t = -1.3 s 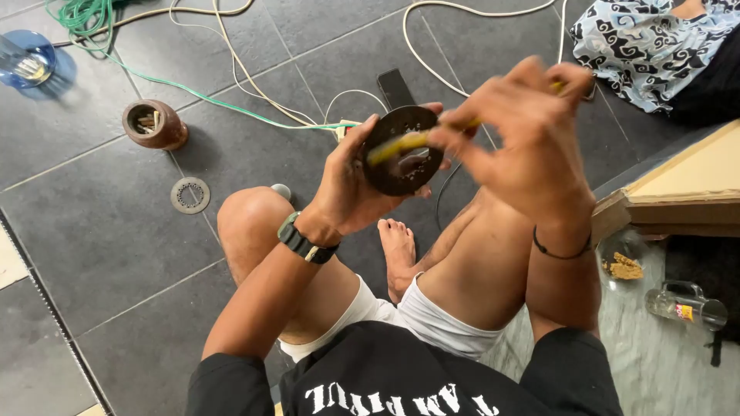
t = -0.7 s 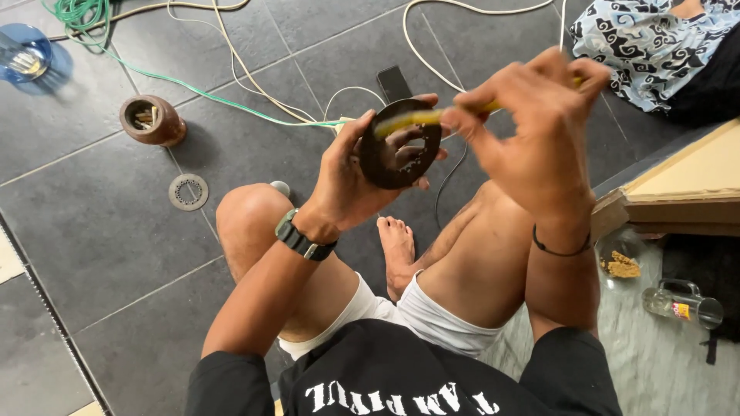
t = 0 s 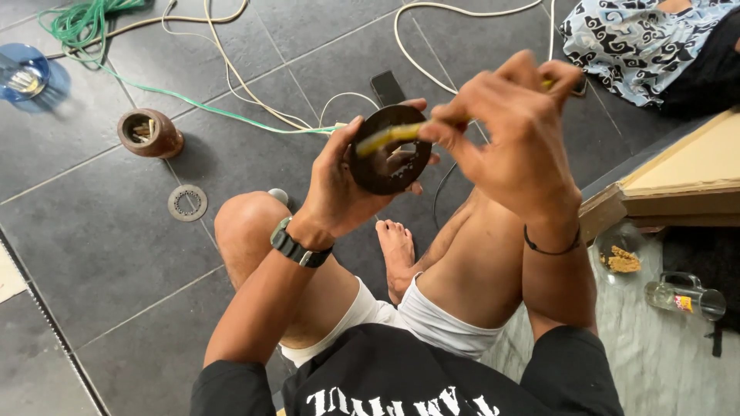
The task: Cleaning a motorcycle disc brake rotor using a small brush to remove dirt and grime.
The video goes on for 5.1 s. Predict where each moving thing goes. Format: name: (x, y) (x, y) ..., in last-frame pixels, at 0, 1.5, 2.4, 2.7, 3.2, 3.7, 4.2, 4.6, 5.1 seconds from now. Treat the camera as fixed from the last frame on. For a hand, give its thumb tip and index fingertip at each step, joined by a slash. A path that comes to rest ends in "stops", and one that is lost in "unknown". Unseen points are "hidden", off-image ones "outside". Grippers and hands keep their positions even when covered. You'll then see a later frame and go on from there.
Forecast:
dark metal disc rotor: (391, 149) (402, 154) (400, 149) (397, 151) (419, 149) (454, 144) (473, 145) (516, 167) (545, 213)
small yellow brush: (457, 120) (479, 112) (475, 111) (485, 99) (477, 125) (540, 104) (548, 119) (637, 127) (628, 199)
left hand: (363, 118)/(422, 107) (373, 119)/(437, 111) (371, 113)/(436, 108) (369, 117)/(432, 113) (395, 113)/(453, 111) (436, 108)/(493, 105) (450, 110)/(510, 105) (495, 136)/(553, 120) (522, 189)/(573, 155)
right hand: (411, 125)/(444, 126) (437, 120)/(468, 120) (447, 111)/(474, 118) (453, 102)/(480, 106) (447, 135)/(470, 126) (509, 107)/(528, 108) (519, 127)/(538, 117) (619, 128)/(622, 128) (612, 220)/(613, 193)

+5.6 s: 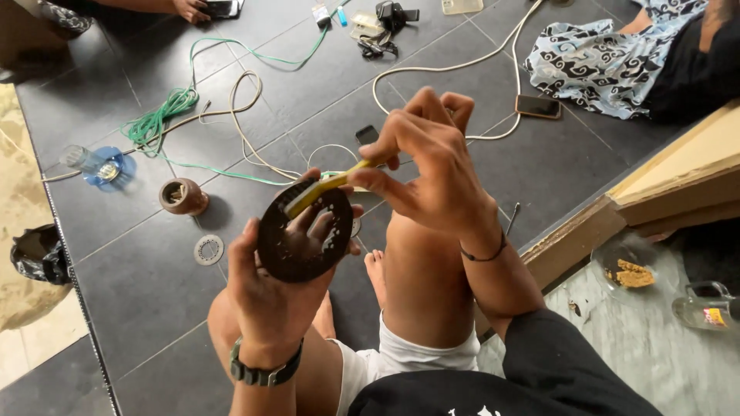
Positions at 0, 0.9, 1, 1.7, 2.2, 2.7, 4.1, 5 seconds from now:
dark metal disc rotor: (305, 230) (268, 208) (271, 204) (280, 193) (291, 207) (293, 212) (305, 214) (296, 222)
small yellow brush: (370, 169) (330, 164) (318, 178) (323, 176) (330, 197) (350, 181) (350, 174) (339, 184)
left hand: (252, 219)/(317, 174) (228, 197)/(288, 161) (236, 189)/(291, 160) (242, 180)/(299, 151) (257, 192)/(307, 170) (257, 196)/(310, 172) (244, 187)/(326, 178) (236, 194)/(317, 187)
right hand: (352, 184)/(371, 165) (293, 178)/(333, 164) (282, 193)/(320, 177) (287, 189)/(329, 173) (293, 207)/(336, 200) (311, 190)/(356, 180) (312, 175)/(348, 180) (293, 196)/(334, 182)

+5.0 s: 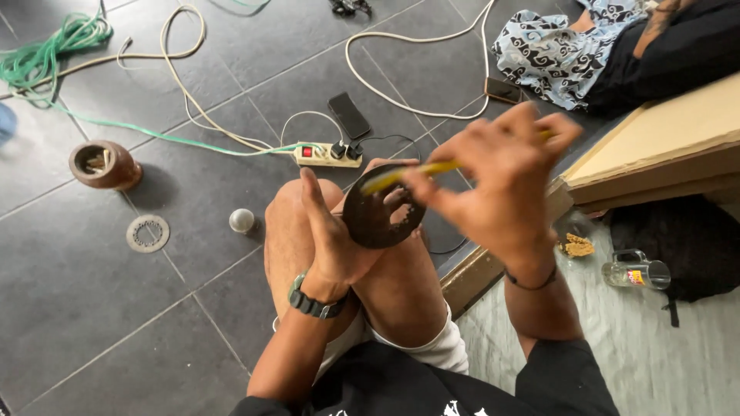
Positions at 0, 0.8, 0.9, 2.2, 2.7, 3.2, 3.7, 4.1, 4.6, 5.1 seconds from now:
dark metal disc rotor: (384, 206) (376, 201) (371, 191) (342, 191) (339, 193) (337, 192) (350, 189) stops
small yellow brush: (458, 163) (432, 185) (444, 178) (438, 184) (407, 219) (423, 199) (441, 195) (423, 216) (420, 215) (441, 196)
left hand: (303, 169)/(410, 164) (339, 184)/(396, 158) (349, 174)/(412, 191) (301, 177)/(347, 146) (296, 187)/(341, 149) (287, 198)/(324, 147) (297, 184)/(338, 141) (311, 190)/(333, 148) (308, 207)/(329, 157) (294, 197)/(321, 164)
right hand: (399, 175)/(437, 160) (386, 196)/(419, 190) (408, 187)/(433, 184) (395, 184)/(430, 192) (364, 230)/(393, 225) (398, 206)/(414, 206) (407, 195)/(431, 202) (383, 219)/(408, 216) (381, 222)/(405, 214) (403, 195)/(431, 199)

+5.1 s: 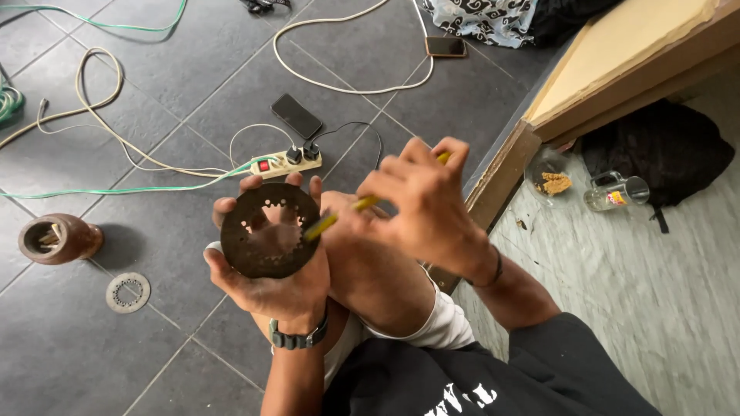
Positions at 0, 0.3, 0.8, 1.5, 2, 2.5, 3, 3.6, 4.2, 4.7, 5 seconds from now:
dark metal disc rotor: (271, 230) (272, 226) (276, 220) (272, 223) (275, 212) (279, 214) (285, 212) (277, 208) (287, 212) (283, 203) (293, 196)
small yellow brush: (377, 198) (379, 194) (365, 212) (364, 214) (379, 189) (374, 201) (371, 213) (392, 179) (385, 199) (392, 186) (395, 182)
left hand: (209, 253)/(232, 208) (215, 250)/(228, 202) (221, 250)/(225, 192) (211, 246)/(241, 185) (222, 242)/(230, 183) (225, 237)/(235, 179) (231, 231)/(244, 170) (217, 231)/(237, 182) (230, 243)/(252, 171) (230, 232)/(235, 171) (238, 223)/(250, 156)
right hand: (336, 209)/(370, 202) (339, 208)/(368, 201) (324, 230)/(358, 218) (321, 230)/(355, 219) (334, 206)/(369, 194) (337, 206)/(367, 207) (327, 224)/(361, 212) (341, 196)/(377, 186) (339, 218)/(374, 208) (342, 202)/(380, 190) (349, 193)/(383, 187)

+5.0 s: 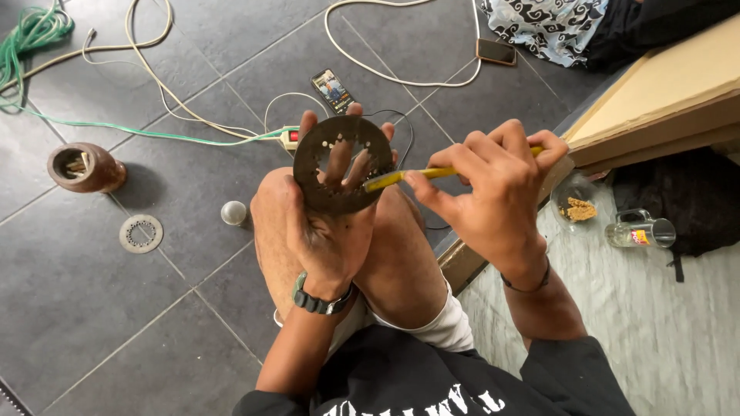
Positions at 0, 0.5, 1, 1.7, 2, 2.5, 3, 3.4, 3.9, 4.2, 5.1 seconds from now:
dark metal disc rotor: (343, 164) (344, 171) (342, 176) (345, 167) (338, 167) (335, 170) (335, 169) (325, 174) (344, 214) (311, 233) (290, 238)
small yellow brush: (451, 170) (441, 183) (430, 198) (422, 229) (429, 222) (375, 233) (465, 174) (402, 163) (381, 228) (357, 239) (332, 257)
left hand: (289, 180)/(308, 116) (297, 190)/(309, 131) (300, 197)/(304, 134) (251, 189)/(304, 115) (248, 193)/(294, 123) (250, 198)/(289, 129) (257, 184)/(298, 121) (272, 190)/(297, 119) (284, 229)/(329, 151) (263, 249)/(294, 184) (241, 260)/(271, 194)
right hand: (403, 172)/(435, 173) (392, 189)/(423, 184) (375, 209)/(411, 197) (395, 249)/(410, 230) (418, 236)/(411, 219) (349, 225)/(348, 212) (428, 160)/(430, 174) (417, 174)/(404, 147) (396, 241)/(375, 211) (370, 261)/(358, 231) (352, 266)/(335, 242)

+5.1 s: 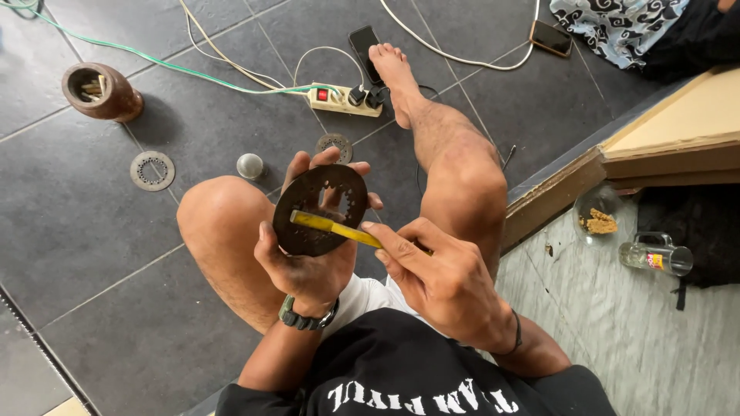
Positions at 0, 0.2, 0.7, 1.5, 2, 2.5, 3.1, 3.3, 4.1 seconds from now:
dark metal disc rotor: (320, 209) (314, 205) (302, 200) (314, 206) (306, 202) (313, 204) (317, 190) (300, 194) (294, 202)
small yellow brush: (363, 237) (356, 231) (340, 228) (360, 230) (352, 225) (350, 221) (346, 223) (332, 224) (315, 242)
left hand: (267, 225)/(306, 158) (260, 220)/(298, 152) (245, 215)/(279, 150) (260, 220)/(295, 157) (251, 215)/(286, 153) (258, 220)/(291, 153) (265, 206)/(292, 137) (245, 212)/(268, 146) (243, 220)/(266, 145)
right hand: (382, 249)/(370, 222) (378, 244)/(363, 216) (360, 242)/(345, 213) (378, 241)/(367, 217) (370, 236)/(358, 212) (384, 241)/(360, 209) (382, 227)/(364, 202) (359, 240)/(342, 210) (350, 248)/(327, 220)

